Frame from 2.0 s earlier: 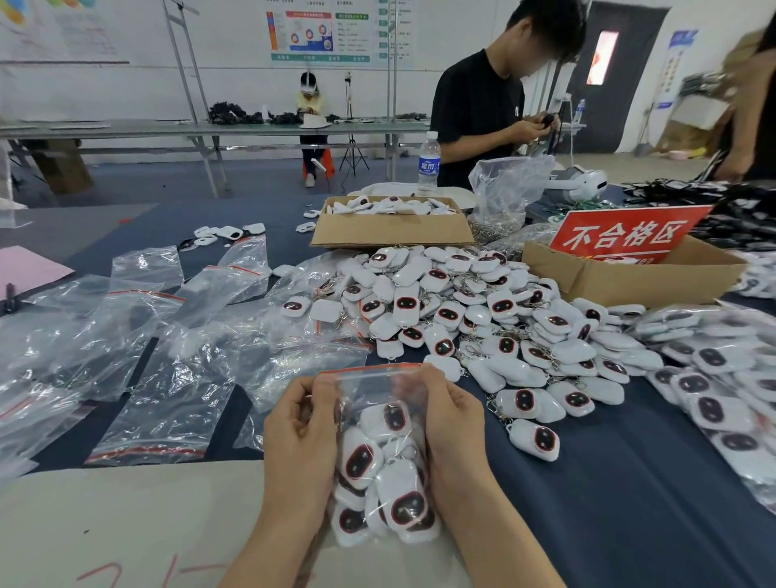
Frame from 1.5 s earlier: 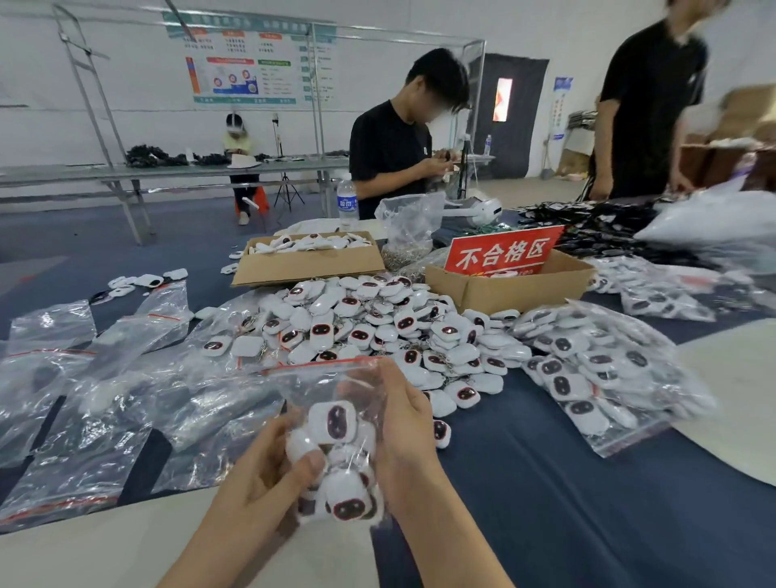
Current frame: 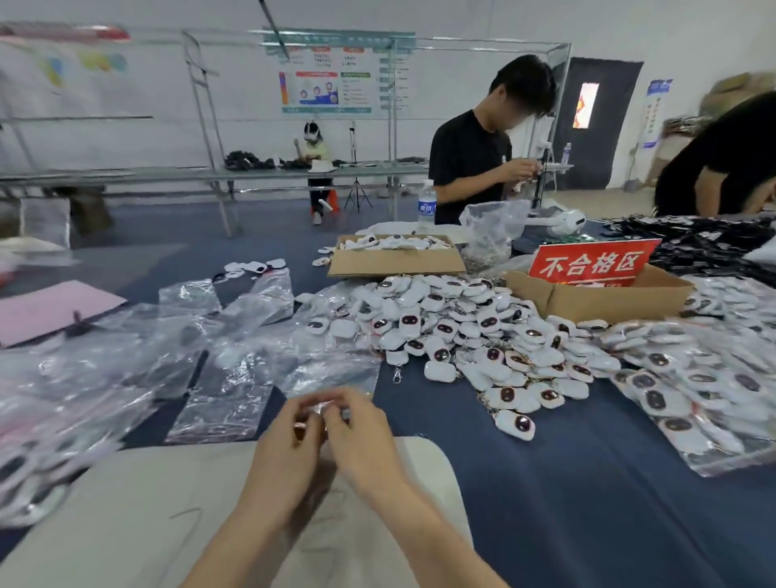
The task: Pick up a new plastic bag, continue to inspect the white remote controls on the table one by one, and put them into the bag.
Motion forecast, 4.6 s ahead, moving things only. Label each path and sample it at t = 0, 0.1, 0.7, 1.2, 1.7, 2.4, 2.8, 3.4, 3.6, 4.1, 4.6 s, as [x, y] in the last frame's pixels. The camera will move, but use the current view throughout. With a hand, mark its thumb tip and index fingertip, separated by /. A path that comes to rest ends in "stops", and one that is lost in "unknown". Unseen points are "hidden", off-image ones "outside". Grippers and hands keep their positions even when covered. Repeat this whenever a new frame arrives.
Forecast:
clear zip bag with red strip: [333, 373] [333, 373] [317, 393] [328, 380] [340, 379] [455, 412] [439, 437] [436, 453] [452, 451] [484, 467] [484, 471]
empty clear zip bag with red strip: [224, 400] [224, 400] [195, 408] [210, 399] stops
left hand: [317, 414]/[330, 400] [293, 417]/[306, 401] [280, 416]/[268, 399] [321, 412]/[313, 384] [308, 373]/[293, 351] [407, 402]/[423, 421] [442, 426]/[428, 446] [413, 442]/[439, 443] [479, 478]/[467, 443] [442, 453]/[445, 472] [438, 384]/[434, 354]
right hand: [327, 408]/[309, 403] [322, 411]/[304, 406] [363, 397]/[345, 385] [342, 407]/[354, 375] [389, 385]/[369, 378] [502, 372]/[493, 395] [430, 406]/[432, 409] [430, 396]/[422, 394] [438, 389]/[426, 398] [473, 408]/[470, 434] [447, 335]/[434, 337]

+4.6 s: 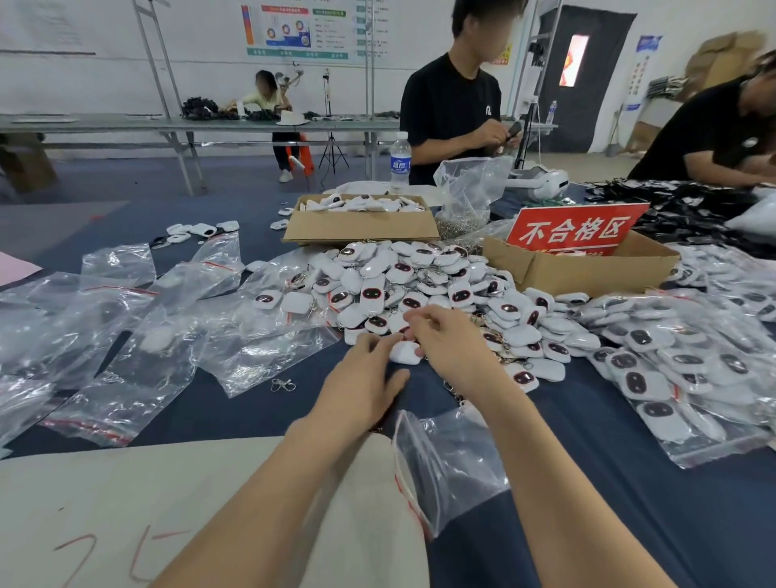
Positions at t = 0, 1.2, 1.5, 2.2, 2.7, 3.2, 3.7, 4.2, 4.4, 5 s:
white keychain remote: [406, 353] [385, 336] [384, 338] [387, 331] [388, 328] [389, 329] [392, 325] [386, 320] [391, 318] [383, 318]
left hand: [404, 368]/[401, 333] [379, 320]/[393, 323] [379, 323]/[390, 325] [378, 319]/[391, 314] [391, 331]/[397, 309] [391, 331]/[394, 310] [382, 319]/[388, 308] [387, 326]/[381, 305] [382, 323]/[387, 309] [380, 321]/[373, 300]
right hand: [414, 313]/[400, 315] [392, 325]/[391, 329] [389, 325]/[388, 334] [391, 314]/[386, 323] [397, 314]/[389, 322] [397, 317]/[390, 323] [397, 311]/[390, 302] [387, 318]/[379, 294] [387, 315]/[386, 300] [385, 321]/[384, 299]

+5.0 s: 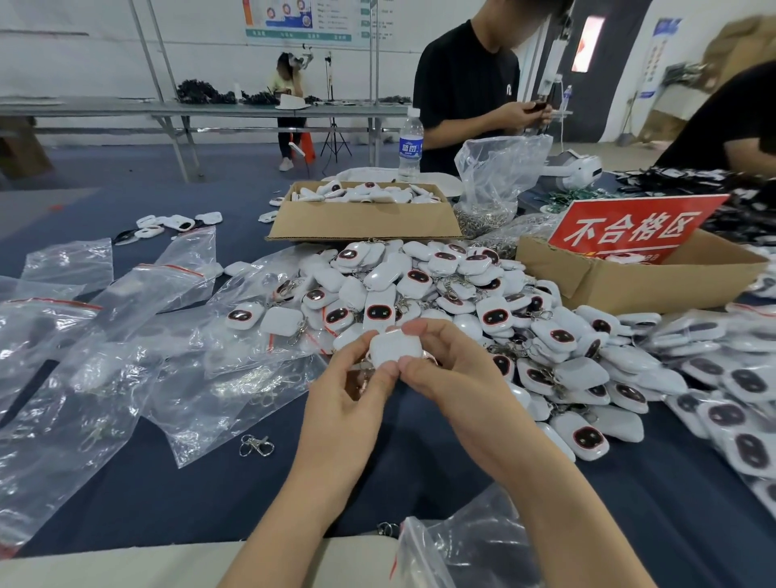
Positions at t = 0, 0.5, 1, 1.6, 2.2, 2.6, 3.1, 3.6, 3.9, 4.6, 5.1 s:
clear zip bag with red strip: [469, 546] [469, 546] [469, 546] [469, 546] outside [483, 565] [479, 533] [455, 529] stops
white keychain remote: [395, 348] [392, 355] [379, 358] [396, 358] [351, 568] [431, 541] [441, 548] [450, 573] stops
white keychain remote: hidden hidden hidden hidden hidden hidden hidden hidden [475, 395] [399, 312] [371, 316]
left hand: [393, 360]/[383, 329] [383, 362]/[384, 355] [355, 349]/[374, 341] [379, 343]/[383, 403] outside outside outside [340, 501]/[380, 536] [264, 384]/[313, 412] [384, 309]/[394, 291] [363, 307]/[374, 310]
right hand: [400, 360]/[398, 329] [400, 354]/[397, 336] [386, 361]/[383, 328] [398, 337]/[400, 348] [428, 529]/[398, 507] [444, 507]/[428, 517] [447, 466]/[433, 487] [443, 414]/[430, 415] [467, 413]/[476, 373] [403, 309]/[410, 258] [386, 309]/[373, 293]

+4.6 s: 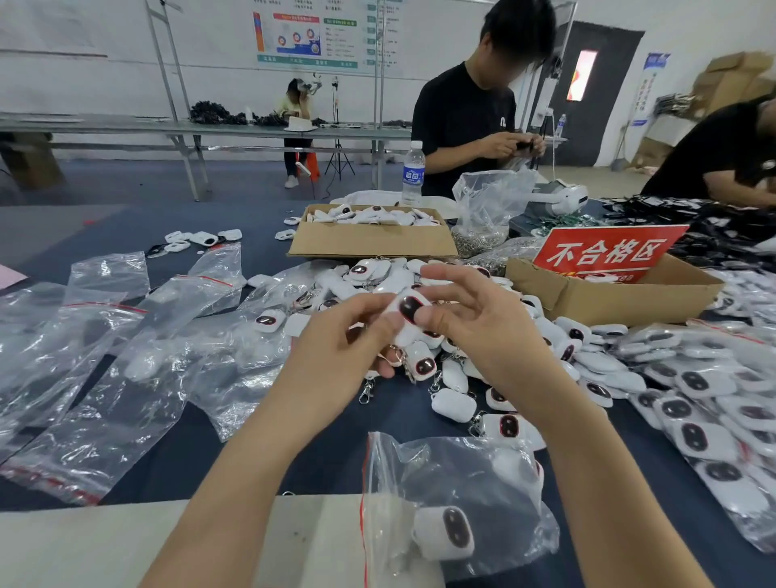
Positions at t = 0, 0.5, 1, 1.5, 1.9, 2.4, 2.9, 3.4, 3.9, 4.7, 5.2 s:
clear zip bag with red strip: [458, 507] [458, 507] [458, 507] [458, 507] [458, 507] [458, 507] [458, 507] [458, 507] [458, 507] [457, 495] [451, 469]
white keychain remote: [407, 315] [384, 320] [389, 323] [388, 322] [386, 320] [383, 322] [383, 312] [392, 303] [365, 347] [433, 468] [433, 468]
left hand: [396, 313]/[404, 299] [378, 312]/[387, 315] [380, 315]/[391, 314] [392, 332]/[396, 308] [396, 325]/[396, 296] [369, 326]/[383, 313] [370, 318]/[376, 309] [384, 310]/[386, 290] [347, 335]/[363, 352] [359, 481]/[403, 455] [345, 303]/[365, 289]
right hand: [411, 313]/[417, 274] [396, 314]/[386, 301] [396, 312]/[391, 302] [396, 311]/[390, 303] [395, 312]/[391, 303] [387, 323]/[383, 306] [395, 322]/[396, 293] [404, 295]/[406, 280] [410, 292]/[403, 289] [428, 358]/[427, 327] [431, 355]/[437, 315]

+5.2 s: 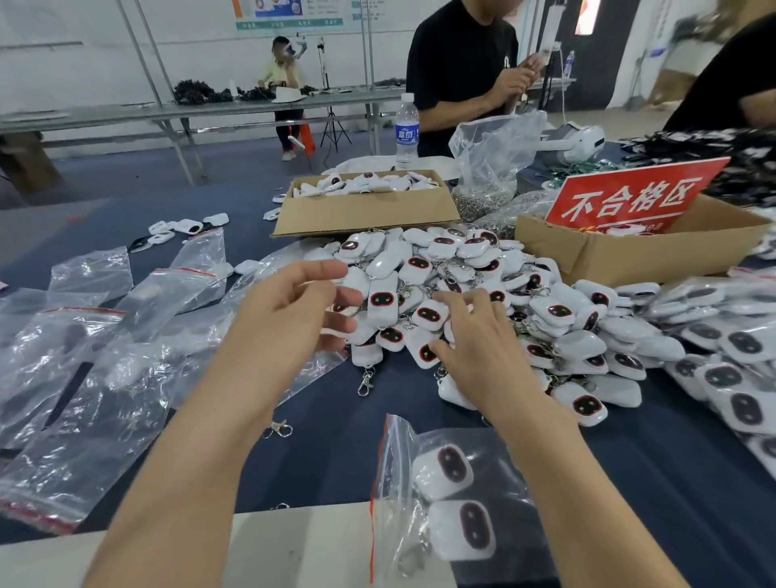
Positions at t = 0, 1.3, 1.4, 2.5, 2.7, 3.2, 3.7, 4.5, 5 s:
white keychain remote: [456, 327] [401, 305] [405, 288] [394, 300] [391, 300] [390, 299] [398, 280] [386, 288] [384, 286]
left hand: [325, 289]/[347, 271] [384, 279]/[402, 286] [392, 284]/[395, 269] [381, 289]/[393, 275] [381, 292]/[391, 273] [391, 310]/[392, 272] [395, 292]/[394, 281] [384, 300]/[393, 277] [393, 295]/[394, 274]
right hand: [435, 336]/[439, 290] [410, 298]/[403, 281] [414, 290]/[411, 277] [403, 283]/[399, 287] [402, 284]/[398, 286] [403, 289]/[397, 287] [416, 277]/[405, 258] [374, 304]/[388, 265] [404, 291]/[401, 280]

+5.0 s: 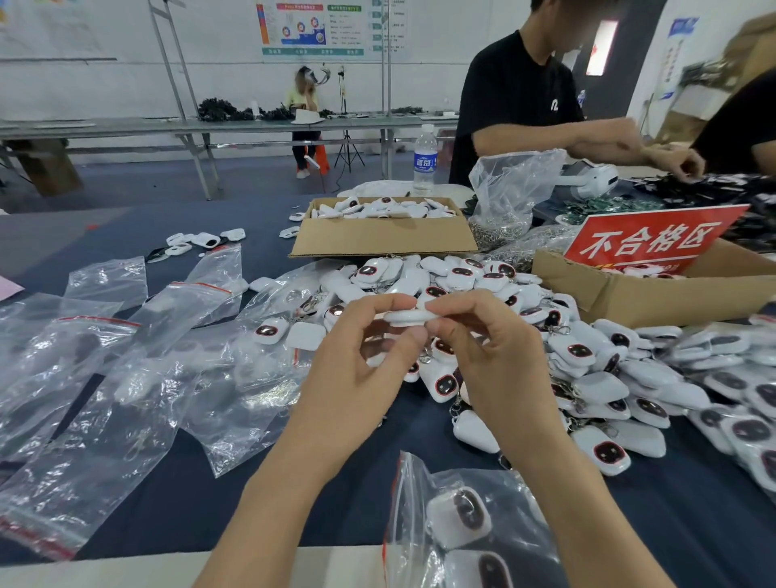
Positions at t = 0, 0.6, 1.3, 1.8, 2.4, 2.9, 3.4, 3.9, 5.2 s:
clear zip bag with red strip: [470, 529] [470, 529] [470, 529] [470, 529] [490, 559] [478, 525] stops
white keychain remote: [409, 316] [410, 319] [423, 310] [340, 437] [455, 553] [476, 564] stops
white keychain remote: hidden hidden hidden hidden [447, 346] [440, 359] [448, 334] [413, 323] [418, 307]
left hand: [418, 327]/[420, 305] [393, 331]/[396, 285] [435, 336]/[440, 273] [344, 448]/[358, 415] [451, 529]/[430, 501] [387, 430]/[414, 421] [418, 336]/[429, 331] [398, 311]/[416, 317] [425, 315]/[433, 286]
right hand: [427, 323]/[426, 312] [416, 329]/[424, 299] [444, 299]/[421, 294] [421, 335]/[414, 341] [442, 379]/[449, 343] [435, 369]/[447, 354] [437, 323]/[461, 334] [423, 314]/[421, 309] [439, 298]/[424, 295]

